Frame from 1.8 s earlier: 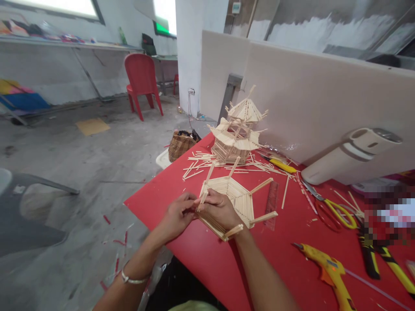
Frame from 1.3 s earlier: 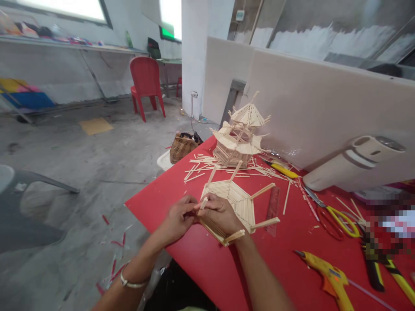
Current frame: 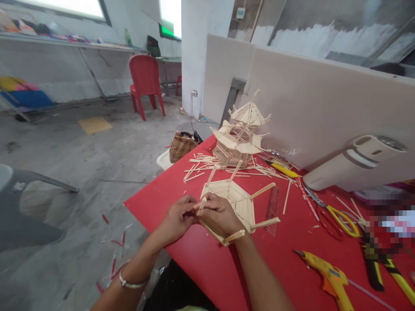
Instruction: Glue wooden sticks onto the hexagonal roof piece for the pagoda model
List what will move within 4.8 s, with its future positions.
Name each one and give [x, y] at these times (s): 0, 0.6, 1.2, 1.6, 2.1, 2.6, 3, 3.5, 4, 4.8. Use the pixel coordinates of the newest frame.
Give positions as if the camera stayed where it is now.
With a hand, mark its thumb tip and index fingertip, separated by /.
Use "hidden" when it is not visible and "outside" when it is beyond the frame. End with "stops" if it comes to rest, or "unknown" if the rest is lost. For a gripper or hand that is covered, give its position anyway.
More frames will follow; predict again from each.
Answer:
clear plastic ruler: [273, 211] [273, 211] [273, 211] [273, 211] [273, 206] [275, 207] [322, 208] [272, 194] [246, 199] [245, 201]
right hand: [196, 214]/[194, 207] [197, 213]/[194, 205] [226, 193]/[217, 185] [295, 213]/[291, 213] [274, 220]/[283, 221] [267, 213]/[272, 212] [310, 210]/[308, 209] [252, 202]/[241, 202] [243, 200]/[235, 202] [241, 201]/[235, 202]

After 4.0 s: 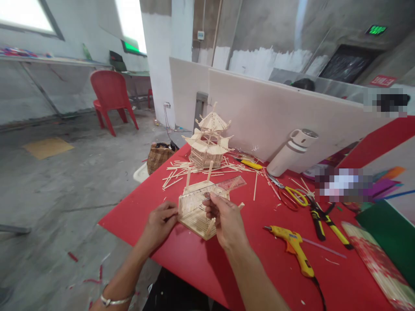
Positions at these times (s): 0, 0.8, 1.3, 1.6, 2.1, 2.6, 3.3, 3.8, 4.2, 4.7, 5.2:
clear plastic ruler: [215, 192] [214, 194] [214, 193] [214, 193] [214, 192] [214, 192] [214, 192] [230, 182] [263, 194] [246, 198] [246, 198]
right hand: [211, 193]/[207, 196] [210, 194]/[207, 197] [210, 193]/[207, 196] [210, 193]/[207, 196] [210, 192]/[208, 196] [211, 193]/[207, 196] [210, 193]/[207, 196] [227, 186]/[223, 189] [262, 192]/[262, 198] [272, 204]/[237, 193] [184, 211]/[180, 200]

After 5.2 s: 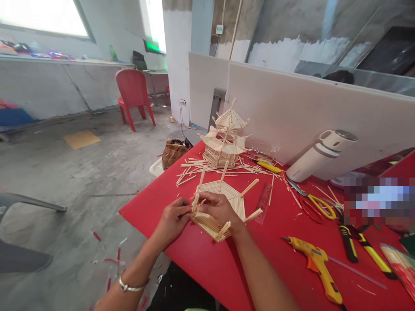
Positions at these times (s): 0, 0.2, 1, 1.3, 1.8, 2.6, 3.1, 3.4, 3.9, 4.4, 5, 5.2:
right hand: [198, 209]/[194, 197] [194, 209]/[190, 202] stops

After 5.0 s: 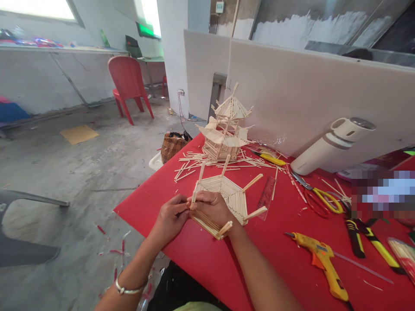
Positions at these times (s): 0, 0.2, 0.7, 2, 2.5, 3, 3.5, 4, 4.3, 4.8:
clear plastic ruler: [267, 199] [267, 199] [267, 199] [267, 199] [267, 199] [270, 200] [265, 177] [213, 187] [208, 185] [207, 184]
right hand: [191, 207]/[188, 201] [191, 207]/[188, 201] [191, 208]/[188, 201] [224, 180]/[200, 179] [288, 178]/[288, 178] [264, 208]/[270, 204] [270, 186]/[266, 190] [222, 195]/[229, 201] [218, 193]/[226, 199] [215, 191]/[222, 197]

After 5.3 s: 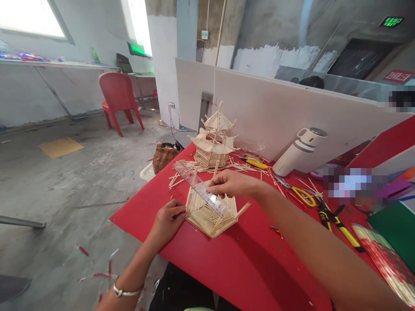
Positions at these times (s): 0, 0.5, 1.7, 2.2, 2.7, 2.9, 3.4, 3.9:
clear plastic ruler: [200, 187] [200, 189] [201, 170] stops
right hand: [208, 193]/[216, 197] [206, 194]/[214, 199] [202, 176]/[204, 177] stops

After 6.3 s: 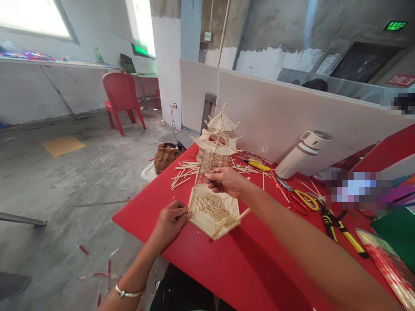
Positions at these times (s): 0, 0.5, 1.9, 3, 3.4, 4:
clear plastic ruler: [204, 170] [204, 170] [204, 171] [204, 170] [204, 171] [220, 174]
right hand: [204, 176]/[207, 177] [204, 176]/[208, 177] [205, 177]/[207, 177] [203, 177]/[208, 177] [204, 176]/[208, 177] [220, 184]/[223, 185]

